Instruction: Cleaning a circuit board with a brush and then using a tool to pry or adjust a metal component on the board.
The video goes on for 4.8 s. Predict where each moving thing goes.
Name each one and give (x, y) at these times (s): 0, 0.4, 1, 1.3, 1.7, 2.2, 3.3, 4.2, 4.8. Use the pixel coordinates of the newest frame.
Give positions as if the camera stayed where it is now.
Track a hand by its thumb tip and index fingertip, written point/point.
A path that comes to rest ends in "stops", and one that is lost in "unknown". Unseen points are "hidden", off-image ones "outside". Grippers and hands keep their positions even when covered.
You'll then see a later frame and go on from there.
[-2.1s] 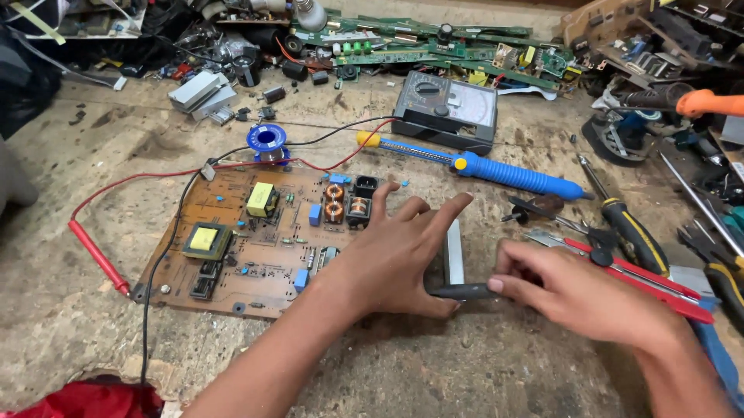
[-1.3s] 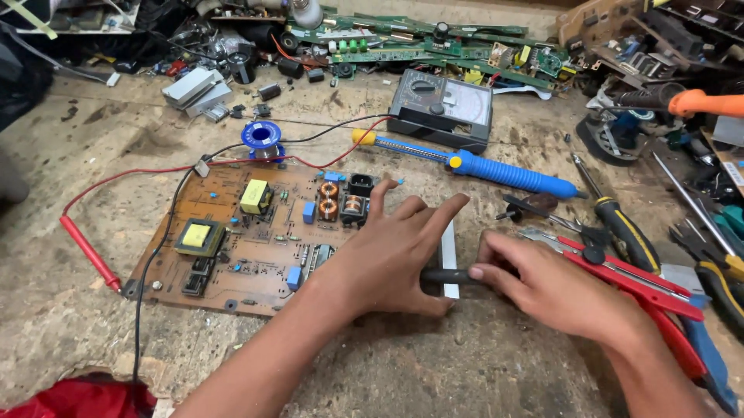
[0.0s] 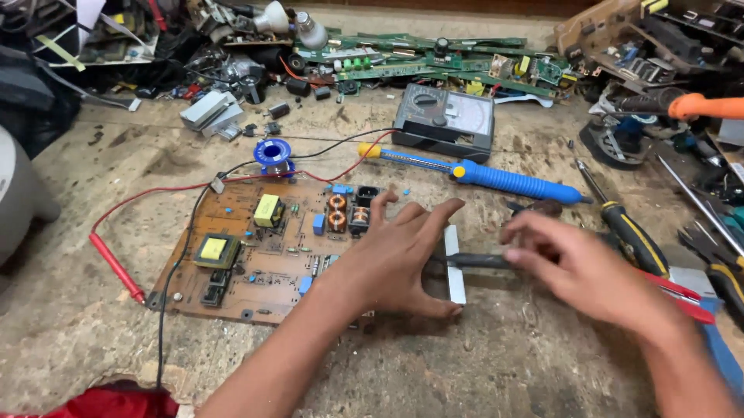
dark flat metal file: (500, 261) (600, 175) (596, 203) (514, 194) (497, 259) (496, 245) (493, 283) (479, 297) (483, 266)
left hand: (457, 316)/(459, 202) (465, 325)/(466, 199) (463, 329)/(464, 205) (454, 319)/(444, 184) (458, 330)/(457, 194) (459, 338)/(462, 202) (460, 334)/(465, 206) (454, 331)/(462, 212) (461, 332)/(463, 213)
right hand: (505, 259)/(496, 244) (595, 204)/(584, 182) (641, 221)/(572, 177) (545, 242)/(530, 206) (510, 264)/(502, 260) (504, 248)/(497, 248) (502, 286)/(508, 293) (484, 300)/(494, 308) (487, 267)/(495, 281)

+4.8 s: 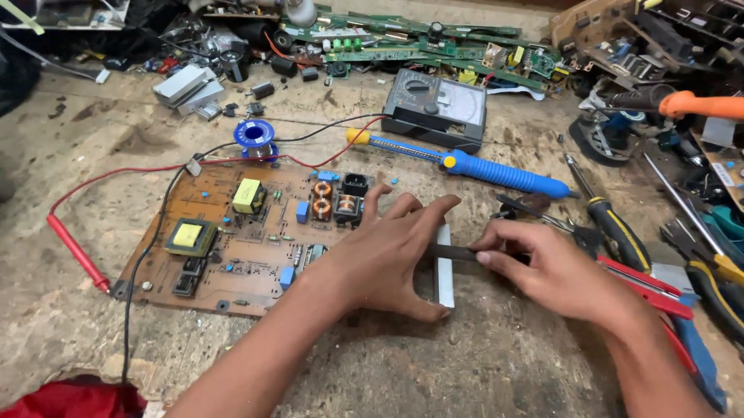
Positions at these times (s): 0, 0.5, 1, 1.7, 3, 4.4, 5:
dark flat metal file: (471, 254) (483, 236) (487, 249) (490, 307) (489, 253) (477, 309) (493, 295)
right hand: (475, 255)/(483, 270) (491, 238)/(488, 243) (495, 253)/(502, 259) (496, 307)/(510, 318) (496, 256)/(500, 263) (478, 311)/(500, 321) (498, 296)/(513, 307)

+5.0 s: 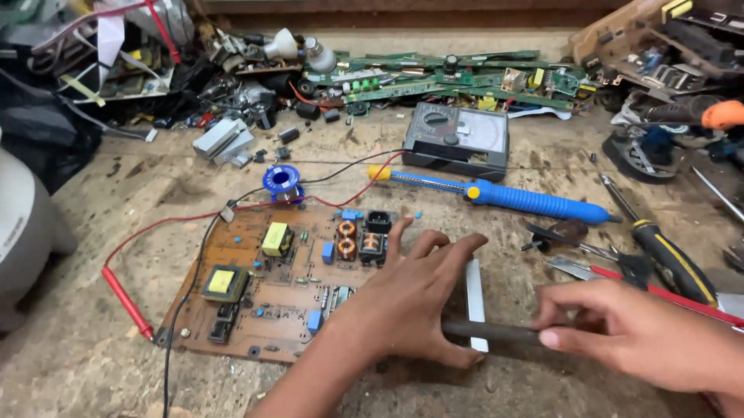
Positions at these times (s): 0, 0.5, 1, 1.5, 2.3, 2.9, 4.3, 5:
dark flat metal file: (529, 336) (529, 298) (533, 278) (527, 309) (531, 336) (510, 294) (525, 307) (577, 240)
silver aluminium heat sink: (475, 304) (478, 306) (477, 307) (473, 314) (472, 305) (473, 307) (470, 315) (469, 283)
left hand: (481, 368)/(480, 238) (480, 366)/(484, 238) (477, 370)/(482, 238) (474, 372)/(478, 241) (474, 371)/(479, 243) (478, 368)/(480, 244) (475, 369)/(479, 250) (478, 349)/(481, 237)
right hand: (535, 338)/(553, 350) (538, 301)/(541, 309) (543, 281)/(544, 286) (536, 309)/(543, 316) (538, 333)/(545, 345) (516, 298)/(525, 311) (532, 310)/(544, 321) (598, 244)/(587, 241)

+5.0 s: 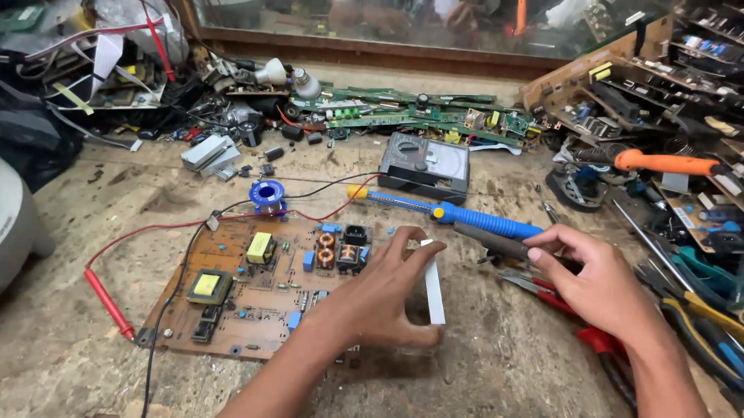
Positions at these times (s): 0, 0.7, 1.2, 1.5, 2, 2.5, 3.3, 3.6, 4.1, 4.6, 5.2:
dark flat metal file: (518, 250) (501, 283) (491, 306) (469, 309) (475, 313) (486, 310) (484, 317) (503, 307) (485, 309) (436, 306) (489, 312)
silver aluminium heat sink: (434, 283) (429, 314) (437, 314) (436, 316) (436, 318) (438, 316) (434, 304) (432, 302) (431, 301) (449, 327) (449, 327)
left hand: (441, 336)/(443, 246) (418, 316)/(417, 277) (416, 321)/(409, 298) (417, 322)/(407, 299) (417, 323)/(406, 300) (418, 322)/(406, 300) (413, 322)/(402, 299) (416, 324)/(402, 300) (414, 323)/(396, 297) outside/(560, 315) (461, 336)/(447, 278)
right hand: (534, 253)/(526, 251) (507, 289)/(502, 282) (498, 309)/(496, 308) (474, 311)/(480, 320) (481, 316)/(493, 325) (495, 324)/(483, 300) (496, 329)/(501, 324) (513, 321)/(520, 317) (495, 319)/(506, 316) (490, 310)/(485, 317) (500, 321)/(513, 323)

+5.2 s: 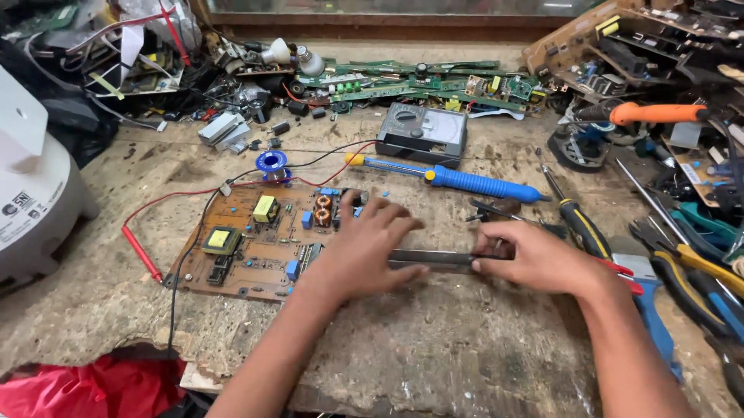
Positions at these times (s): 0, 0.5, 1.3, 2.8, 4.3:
silver aluminium heat sink: (430, 266) (414, 251) (406, 261) stops
left hand: (428, 274)/(421, 226) (398, 268)/(391, 252) stops

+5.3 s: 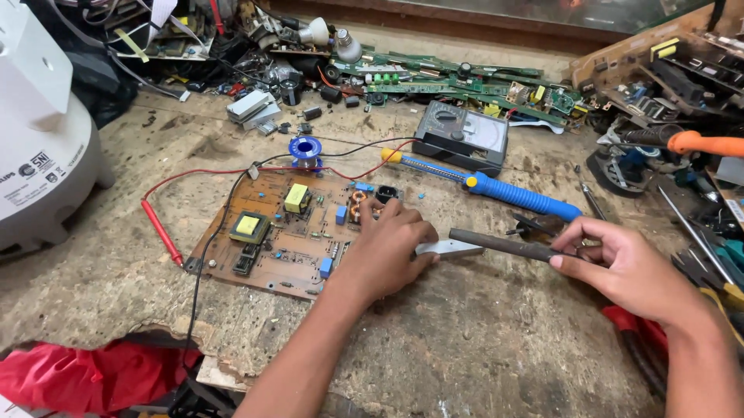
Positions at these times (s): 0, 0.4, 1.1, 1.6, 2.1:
dark flat metal file: (530, 250) (523, 277) (513, 274) (491, 274) (511, 273)
silver aluminium heat sink: (448, 247) (452, 263) (459, 273) stops
left hand: (435, 262)/(432, 243) (437, 276)/(435, 243) stops
right hand: (551, 264)/(556, 258) (543, 286)/(556, 286) (527, 281)/(543, 290) (495, 279)/(512, 289) (522, 279)/(536, 288)

